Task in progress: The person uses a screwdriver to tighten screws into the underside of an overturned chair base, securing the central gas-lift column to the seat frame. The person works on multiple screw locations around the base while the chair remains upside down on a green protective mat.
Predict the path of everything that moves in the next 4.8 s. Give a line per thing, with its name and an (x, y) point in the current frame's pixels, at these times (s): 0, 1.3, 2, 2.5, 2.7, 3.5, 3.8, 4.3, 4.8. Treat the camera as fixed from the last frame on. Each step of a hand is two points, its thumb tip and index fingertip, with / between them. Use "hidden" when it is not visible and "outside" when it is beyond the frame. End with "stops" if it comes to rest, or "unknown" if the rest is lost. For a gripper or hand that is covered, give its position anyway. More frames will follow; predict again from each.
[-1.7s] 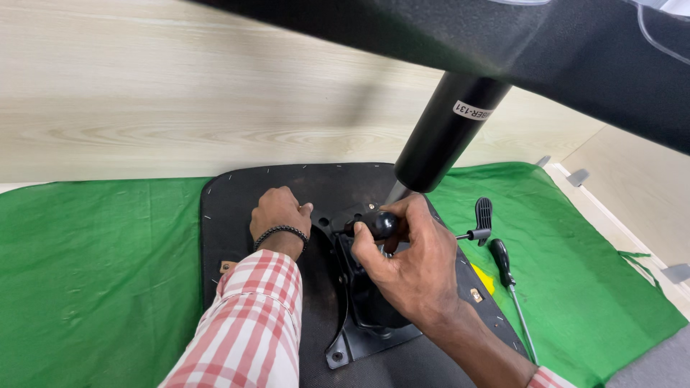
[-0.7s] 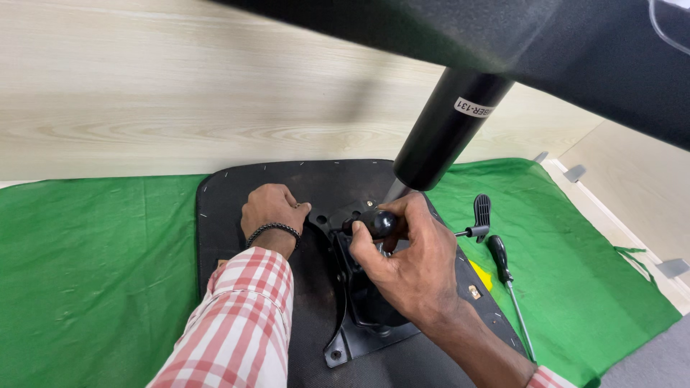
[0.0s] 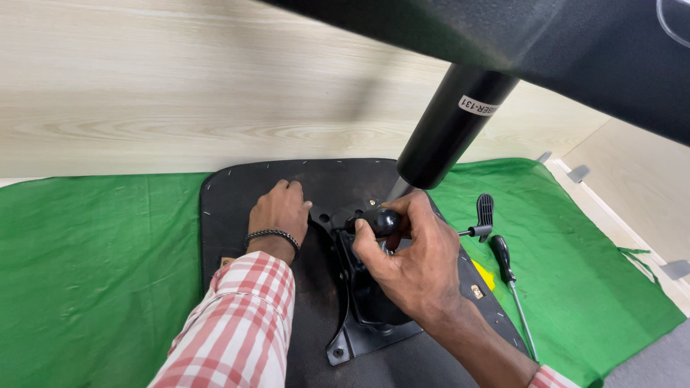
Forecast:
black-handled screwdriver: (371, 223) (370, 222) (372, 218) (376, 222) (373, 221) (370, 237) (382, 252) (367, 351) (386, 353)
brass-colored screw: hidden hidden hidden hidden hidden (170, 312) (98, 371) outside outside
left hand: (306, 205)/(295, 203) (302, 205)/(290, 188) (298, 205)/(295, 211) (304, 213)/(288, 203) (301, 226)/(283, 214) (174, 307)/(157, 305) (108, 366)/(87, 360) outside (147, 379)/(122, 368)
right hand: (360, 226)/(388, 217) (359, 225)/(386, 214) (362, 223)/(389, 212) (366, 225)/(393, 215) (363, 226)/(390, 213) (374, 236)/(403, 243) (401, 248)/(423, 259) (384, 362)/(409, 352) (441, 346)/(433, 342)

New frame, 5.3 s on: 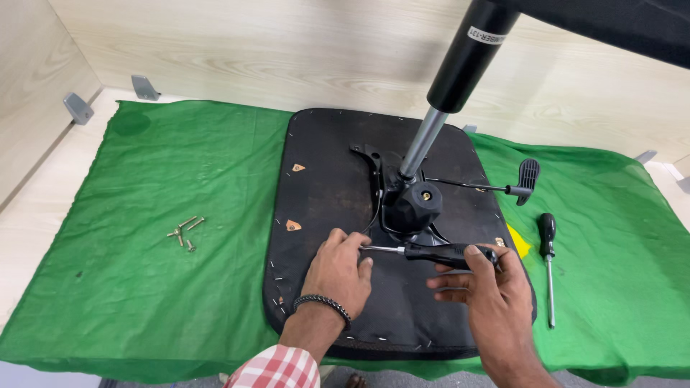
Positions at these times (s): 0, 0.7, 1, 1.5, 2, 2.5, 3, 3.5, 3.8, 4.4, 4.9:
black-handled screwdriver: (429, 253) (474, 289) (474, 294) (467, 309) (467, 285) (483, 237) (504, 190) (511, 157) (516, 143) (500, 132) (487, 121)
left hand: (370, 260)/(366, 246) (398, 290)/(394, 292) (397, 290)/(394, 294) (385, 301)/(385, 303) (388, 291)/(389, 286) (410, 253)/(409, 247) (435, 209)/(430, 197) (458, 175)/(451, 161) (461, 165)/(455, 148) (444, 165)/(425, 152) (435, 165)/(418, 151)
right hand: (475, 250)/(467, 252) (523, 279)/(512, 279) (511, 292)/(505, 294) (505, 305)/(497, 314) (499, 280)/(497, 283) (515, 225)/(509, 232) (533, 180)/(526, 185) (537, 150)/(525, 152) (540, 137)/(529, 141) (510, 132)/(509, 129) (491, 122)/(490, 115)

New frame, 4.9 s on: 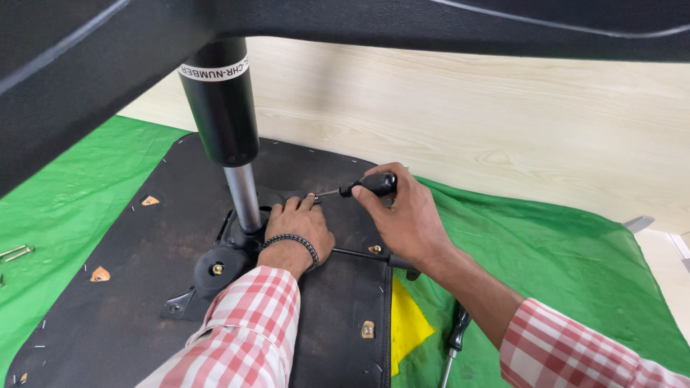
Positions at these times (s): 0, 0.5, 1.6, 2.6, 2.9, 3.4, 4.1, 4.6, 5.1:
black-handled screwdriver: (358, 189) (345, 177) (352, 181) (350, 176) (348, 168) (345, 167) (335, 175) (338, 168) (337, 167)
left hand: (321, 230)/(312, 208) (319, 235)/(307, 213) (315, 230)/(310, 211) (316, 230)/(312, 213) (318, 232)/(311, 215) (319, 234)/(311, 221) (324, 191)/(321, 187) (325, 192)/(319, 192) (328, 188)/(321, 187)
right hand: (356, 191)/(372, 180) (348, 180)/(362, 169) (358, 184)/(376, 174) (356, 184)/(367, 164) (354, 178)/(362, 156) (346, 154)/(360, 154) (326, 169)/(335, 168) (333, 176)/(348, 151) (341, 173)/(341, 151)

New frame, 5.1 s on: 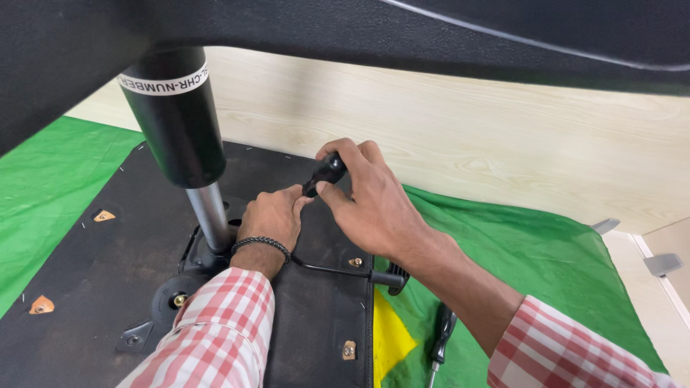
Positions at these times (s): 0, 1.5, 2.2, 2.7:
right hand: (325, 187)/(324, 161) (339, 190)/(333, 154) (330, 186)/(354, 179) (344, 193)/(321, 162)

